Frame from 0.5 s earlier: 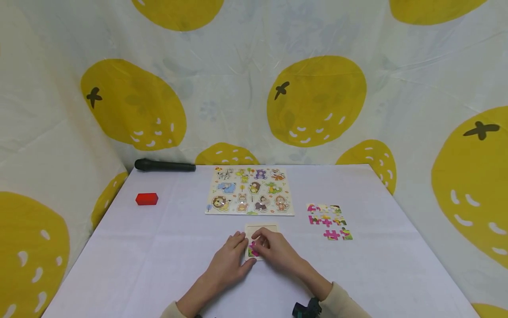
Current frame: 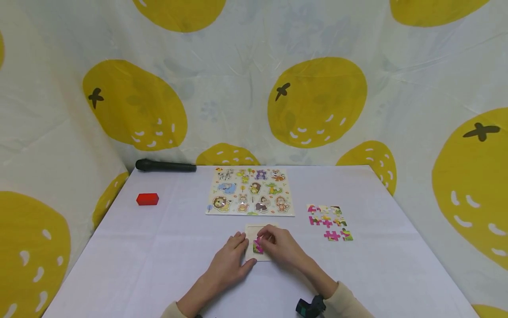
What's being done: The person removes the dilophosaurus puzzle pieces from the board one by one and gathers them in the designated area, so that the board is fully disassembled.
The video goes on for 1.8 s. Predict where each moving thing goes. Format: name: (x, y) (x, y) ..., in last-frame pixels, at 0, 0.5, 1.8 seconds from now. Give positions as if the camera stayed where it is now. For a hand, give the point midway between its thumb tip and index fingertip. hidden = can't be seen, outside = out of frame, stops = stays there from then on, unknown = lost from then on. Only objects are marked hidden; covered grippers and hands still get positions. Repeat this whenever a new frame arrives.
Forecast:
pink and green jigsaw piece: (258, 246) (272, 240) (317, 232)
right hand: (263, 241) (277, 235) (324, 228)

